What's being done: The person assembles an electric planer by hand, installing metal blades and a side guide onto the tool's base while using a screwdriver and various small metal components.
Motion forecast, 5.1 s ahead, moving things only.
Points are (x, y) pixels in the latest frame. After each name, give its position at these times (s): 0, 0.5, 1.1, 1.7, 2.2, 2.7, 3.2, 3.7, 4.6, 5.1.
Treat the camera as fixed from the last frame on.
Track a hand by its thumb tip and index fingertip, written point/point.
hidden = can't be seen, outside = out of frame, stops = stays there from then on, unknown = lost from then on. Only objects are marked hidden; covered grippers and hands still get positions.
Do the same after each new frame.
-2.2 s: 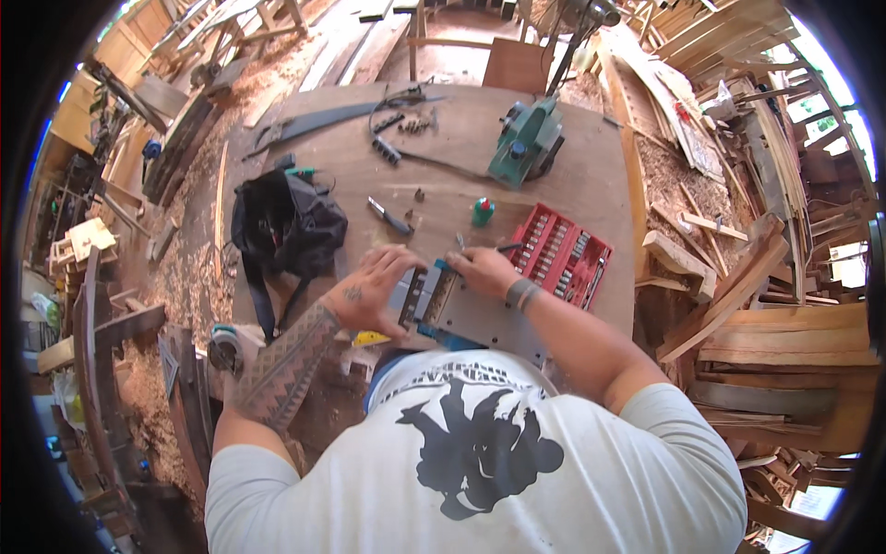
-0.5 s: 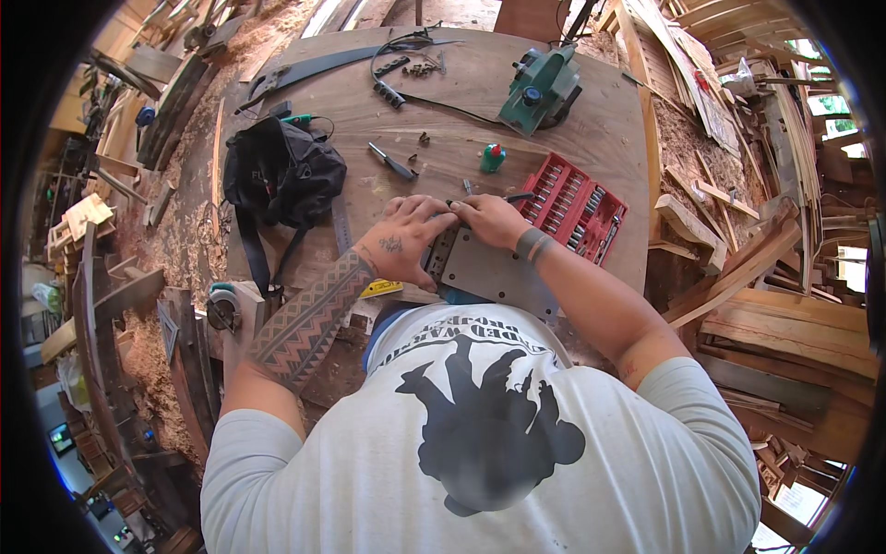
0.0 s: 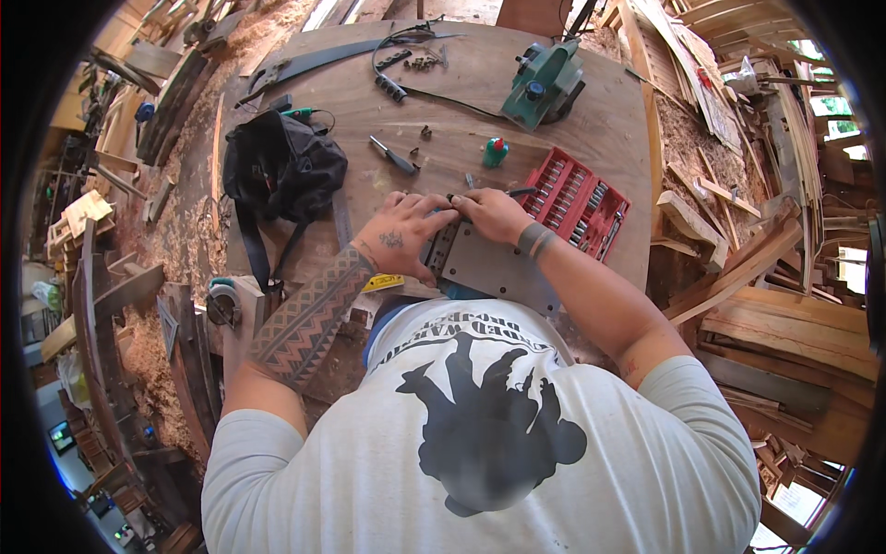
metal planer blade with holder: (439, 248) (440, 248) (446, 242) (443, 245) (442, 244) (446, 247) (440, 247) (442, 247) (452, 255) (453, 259)
left hand: (426, 279)/(453, 214) (426, 281)/(456, 213) (439, 267)/(450, 204) (433, 267)/(450, 234) (432, 268)/(446, 225) (436, 269)/(447, 227) (428, 270)/(441, 227) (429, 268)/(442, 227) (375, 132)/(373, 129) (404, 113)/(392, 81)
right hand: (458, 203)/(457, 208) (458, 200)/(463, 210) (459, 200)/(464, 210) (458, 201)/(465, 211) (456, 201)/(464, 211) (457, 203)/(462, 209) (458, 208)/(457, 211) (458, 207)/(458, 211) (466, 211)/(470, 218) (472, 217)/(476, 216)

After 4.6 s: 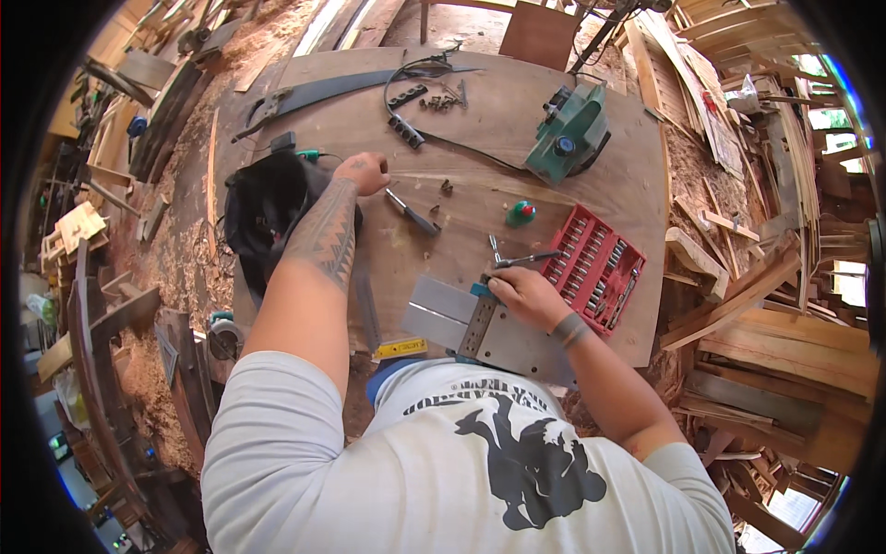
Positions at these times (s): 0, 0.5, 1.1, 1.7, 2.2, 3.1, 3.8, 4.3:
blue electric planer with silver base: (491, 330) (488, 333) (492, 328) (490, 327) (485, 335) (481, 347) (493, 346) (494, 337)
metal planer blade with holder: (478, 325) (480, 332) (482, 328) (484, 328) (476, 334) (467, 347) (485, 344) (483, 332)
black blade clamp plate with holes: hidden hidden hidden hidden (514, 268) (514, 268) (514, 268) (486, 246)
black fabric bag: (273, 215) (273, 215) (273, 215) (273, 215) (293, 219) (278, 219) stops
left hand: (389, 178)/(385, 172) (419, 156)/(405, 117) (418, 157)/(395, 116) (385, 166)/(378, 133) (321, 254)/(337, 216) (381, 238)/(385, 220) (491, 263)/(497, 260) (451, 265)/(463, 256)
right hand: (494, 283)/(495, 284) (500, 291)/(501, 284) (504, 285)/(504, 281) (503, 286)/(503, 285) (494, 291)/(495, 288) (479, 310)/(489, 306) (502, 307)/(503, 297) (502, 291)/(495, 277)

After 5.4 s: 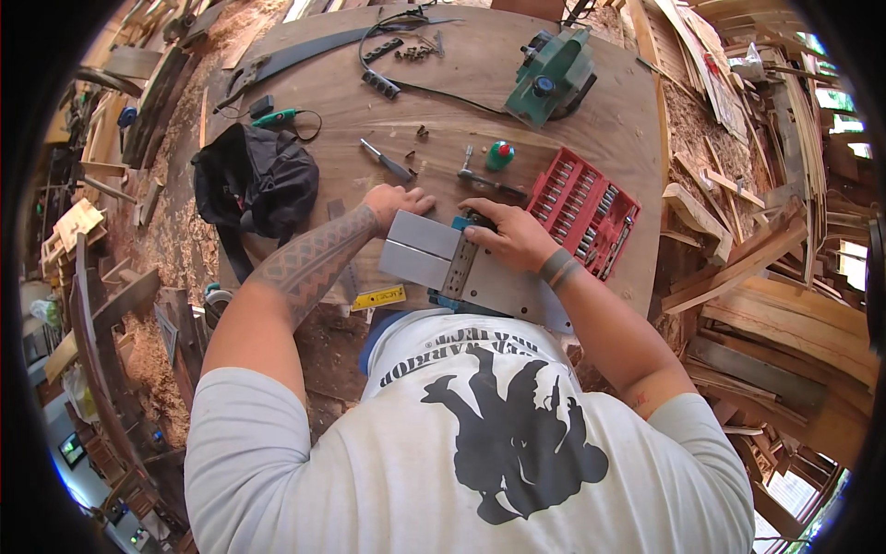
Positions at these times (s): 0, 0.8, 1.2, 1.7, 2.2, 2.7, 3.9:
black blade clamp plate with holes: hidden (348, 284) (430, 357) (429, 353) (434, 351) stops
left hand: (411, 230)/(431, 202) (354, 305)/(351, 220) (410, 369)/(435, 283) stops
right hand: (470, 230)/(466, 208) (460, 248)/(459, 207) (460, 237)/(455, 207) stops

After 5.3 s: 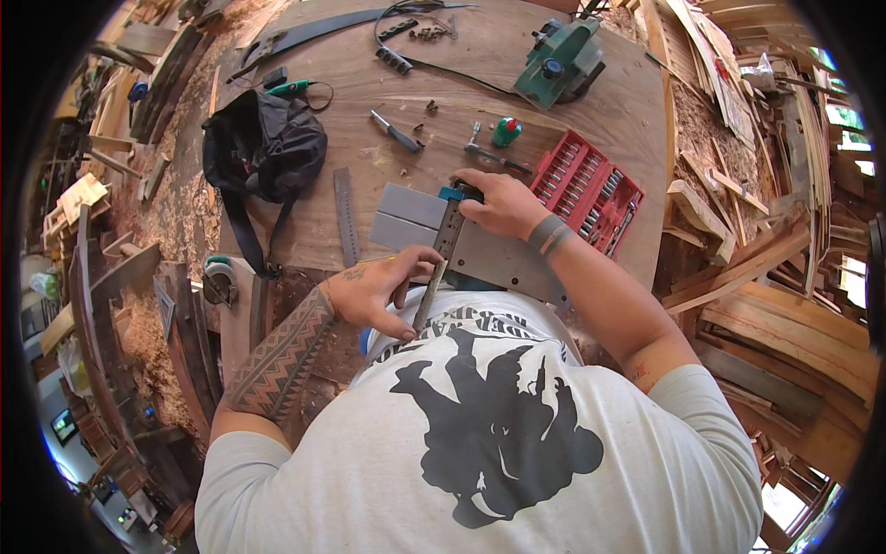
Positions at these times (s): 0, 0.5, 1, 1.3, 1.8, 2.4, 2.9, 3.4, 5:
black blade clamp plate with holes: (429, 296) (430, 296) (434, 234) (445, 236) (449, 235) (448, 236) (447, 235) (449, 227) (446, 238)
left hand: (407, 340)/(435, 257) (408, 341)/(436, 257) (427, 270)/(441, 196) (424, 259)/(449, 195) (428, 260)/(444, 204) (431, 261)/(446, 206) (429, 261)/(447, 204) (436, 258)/(450, 180) (445, 244)/(430, 201)
right hand: (467, 205)/(459, 176) (466, 205)/(459, 177) (456, 186)/(454, 182) (460, 179)/(454, 181) (458, 179)/(453, 185) (458, 182)/(454, 179) (456, 181)/(453, 182) (458, 185)/(456, 179) (449, 127)/(453, 123)

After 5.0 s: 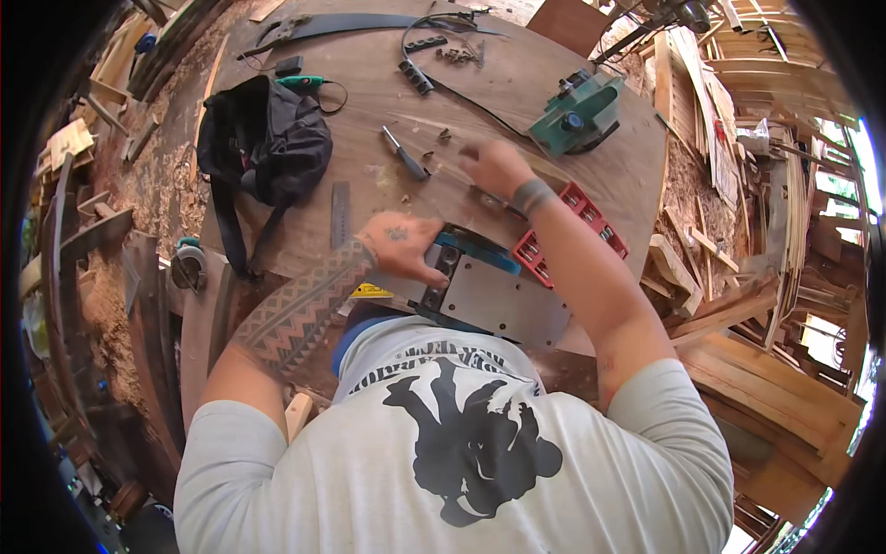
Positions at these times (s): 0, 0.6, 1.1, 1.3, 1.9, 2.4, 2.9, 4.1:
small metal bolt: (446, 132) (443, 129) (459, 193) (468, 235) (456, 261) hidden hidden hidden
right hand: (459, 162)/(463, 156) (442, 133)/(450, 126) (465, 176)/(462, 165) (479, 244)/(475, 229) (469, 260)/(462, 251) (458, 259)/(462, 249) stops

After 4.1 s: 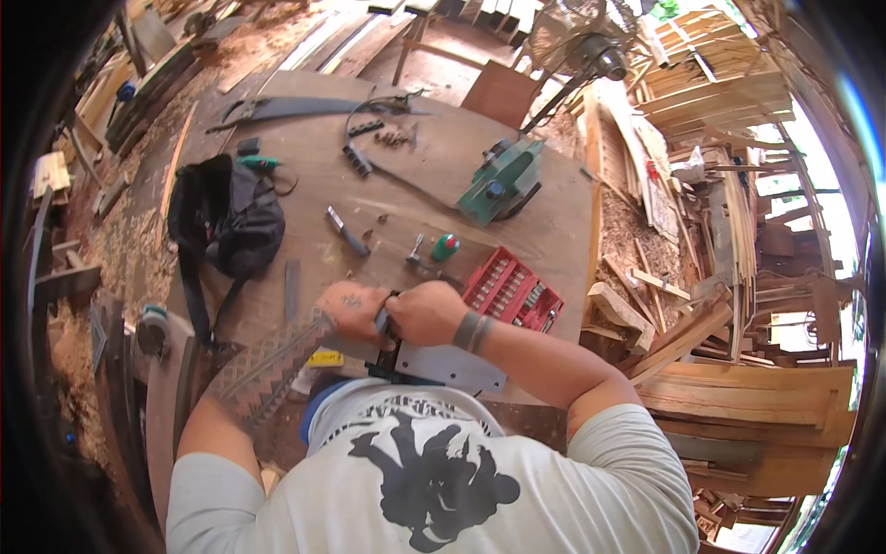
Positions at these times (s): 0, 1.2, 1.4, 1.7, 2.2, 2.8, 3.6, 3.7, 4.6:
small metal bolt: (382, 217) (382, 217) (382, 217) (382, 217) (382, 217) (382, 217) (400, 303) (400, 327) hidden
right hand: (399, 326)/(405, 314) (398, 326)/(406, 316) (401, 324)/(409, 315) (398, 325)/(409, 317) (404, 325)/(416, 318) (399, 216)/(396, 205) (411, 305)/(407, 296) (413, 333)/(406, 322) (406, 339)/(406, 331)

